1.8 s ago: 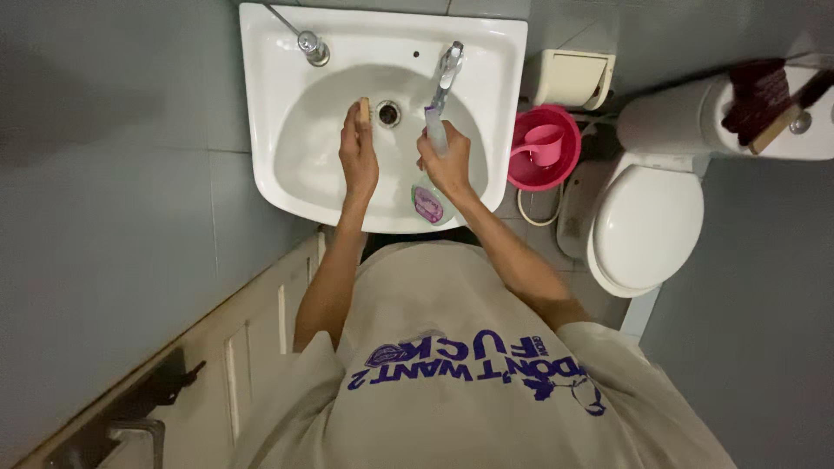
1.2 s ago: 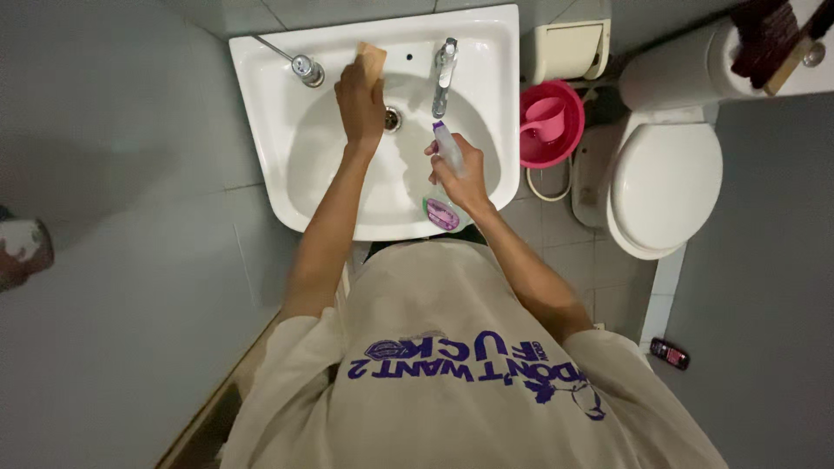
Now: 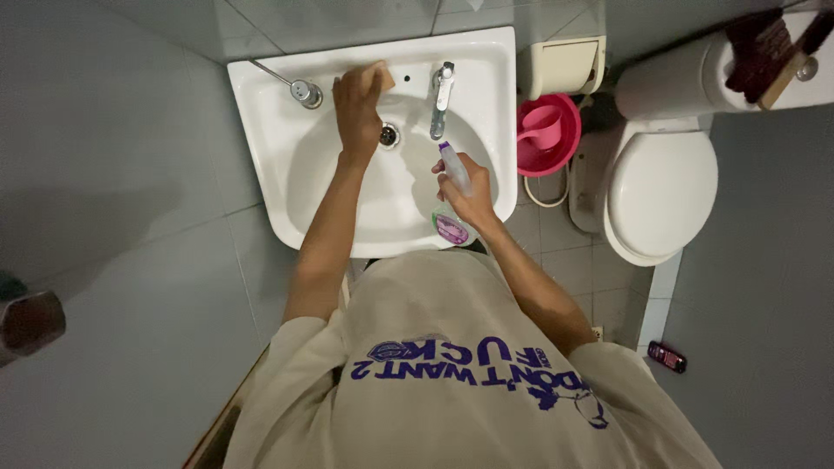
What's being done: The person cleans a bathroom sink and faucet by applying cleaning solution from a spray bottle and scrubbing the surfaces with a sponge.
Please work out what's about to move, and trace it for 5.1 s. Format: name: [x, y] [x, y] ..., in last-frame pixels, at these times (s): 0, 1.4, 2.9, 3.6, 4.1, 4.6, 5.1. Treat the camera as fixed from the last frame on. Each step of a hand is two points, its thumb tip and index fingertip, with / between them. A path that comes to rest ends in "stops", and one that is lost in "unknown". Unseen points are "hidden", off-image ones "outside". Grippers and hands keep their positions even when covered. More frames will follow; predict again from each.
wooden scrub brush: [375, 79] [377, 90] [380, 87] [396, 88] [397, 80] [386, 84] [409, 77]
left hand: [364, 102]/[380, 68] [388, 104]/[378, 72] [391, 103]/[383, 74] [405, 104]/[401, 77] [404, 100]/[401, 69] [382, 104]/[389, 75] [407, 99]/[414, 70]

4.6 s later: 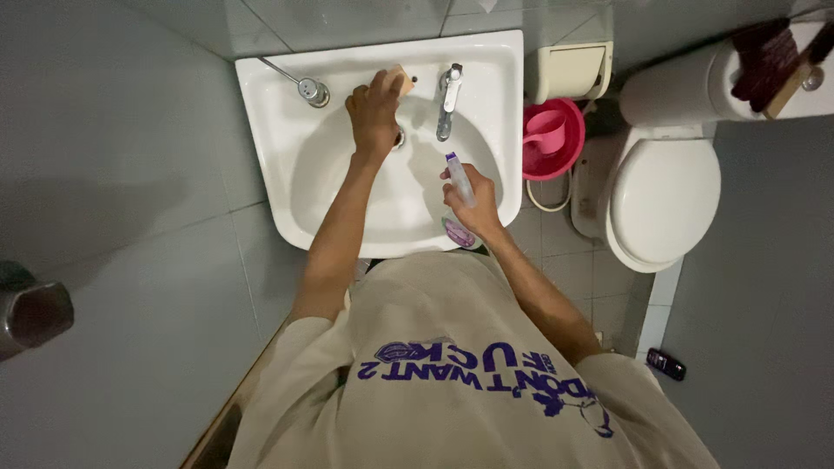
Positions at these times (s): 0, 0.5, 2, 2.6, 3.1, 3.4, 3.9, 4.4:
wooden scrub brush: [396, 85] [419, 79] [426, 73] [415, 76] [420, 79] [406, 82] [407, 83] [386, 83]
left hand: [390, 105]/[399, 76] [416, 100]/[424, 72] [416, 89]/[436, 72] [404, 101]/[421, 75] [406, 102]/[427, 78] [403, 103]/[409, 74] [413, 103]/[408, 76] [398, 101]/[387, 74]

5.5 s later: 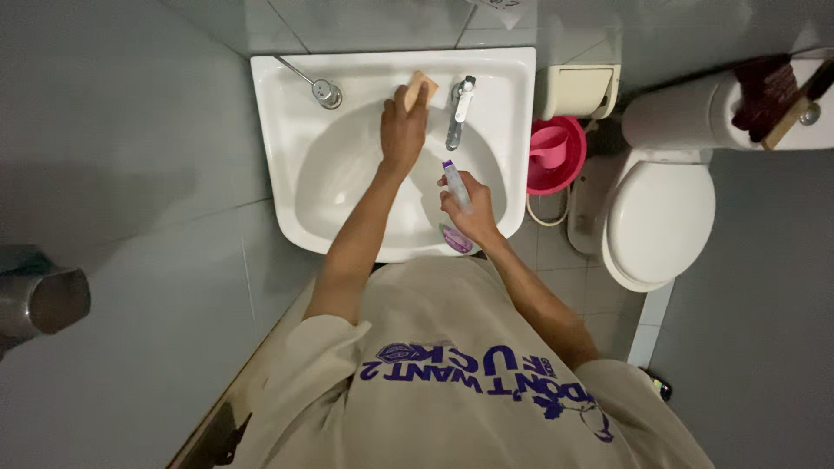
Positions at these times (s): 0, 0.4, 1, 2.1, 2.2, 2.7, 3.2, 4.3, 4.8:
wooden scrub brush: [418, 92] [411, 107] [436, 90] [411, 86] [417, 85] [406, 91] [431, 94] [420, 97] [424, 95]
left hand: [424, 110]/[422, 85] [415, 124]/[415, 98] [432, 114]/[443, 82] [401, 103]/[420, 80] [408, 104]/[427, 80] [414, 111]/[412, 80] [439, 115]/[437, 83] [425, 118]/[420, 89] [430, 122]/[424, 88]

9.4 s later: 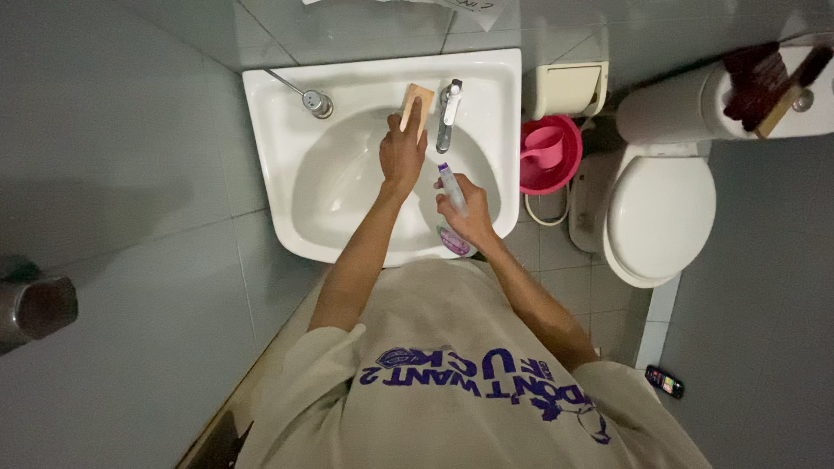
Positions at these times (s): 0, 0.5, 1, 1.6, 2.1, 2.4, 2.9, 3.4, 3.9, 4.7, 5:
wooden scrub brush: [416, 109] [413, 99] [413, 98] [375, 114] [375, 129] [376, 128] [375, 129] [379, 123] [402, 84] [416, 73] [427, 74]
spray bottle with purple label: [453, 214] [453, 212] [450, 211] [427, 188] [429, 178] [431, 174] [430, 172] [432, 176] [446, 193] [463, 201] [463, 201]
left hand: [424, 133]/[415, 98] [421, 126]/[415, 90] [422, 123]/[415, 89] [388, 133]/[367, 106] [389, 147]/[369, 115] [388, 145]/[371, 121] [388, 145]/[367, 117] [391, 144]/[374, 116] [408, 109]/[388, 82] [430, 100]/[413, 61] [435, 101]/[425, 62]
right hand: [442, 200]/[440, 186] [442, 197]/[441, 184] [438, 197]/[437, 185] [417, 165]/[418, 156] [420, 145]/[423, 143] [423, 142]/[424, 141] [421, 141]/[424, 139] [425, 145]/[426, 139] [437, 164]/[436, 158] [456, 177]/[452, 171] [457, 178]/[453, 171]

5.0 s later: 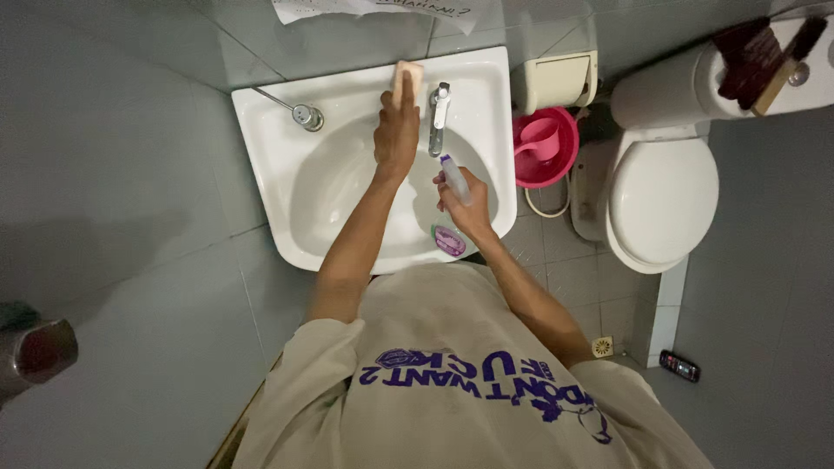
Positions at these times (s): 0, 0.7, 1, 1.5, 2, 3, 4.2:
wooden scrub brush: [407, 85] [384, 87] [403, 84] [397, 87] [389, 93] [379, 100] [400, 100]
left hand: [418, 111]/[403, 74] [404, 107]/[378, 75] [413, 111]/[403, 72] [410, 112]/[395, 73] [405, 117]/[386, 82] [398, 118]/[373, 90] [413, 123]/[398, 89]

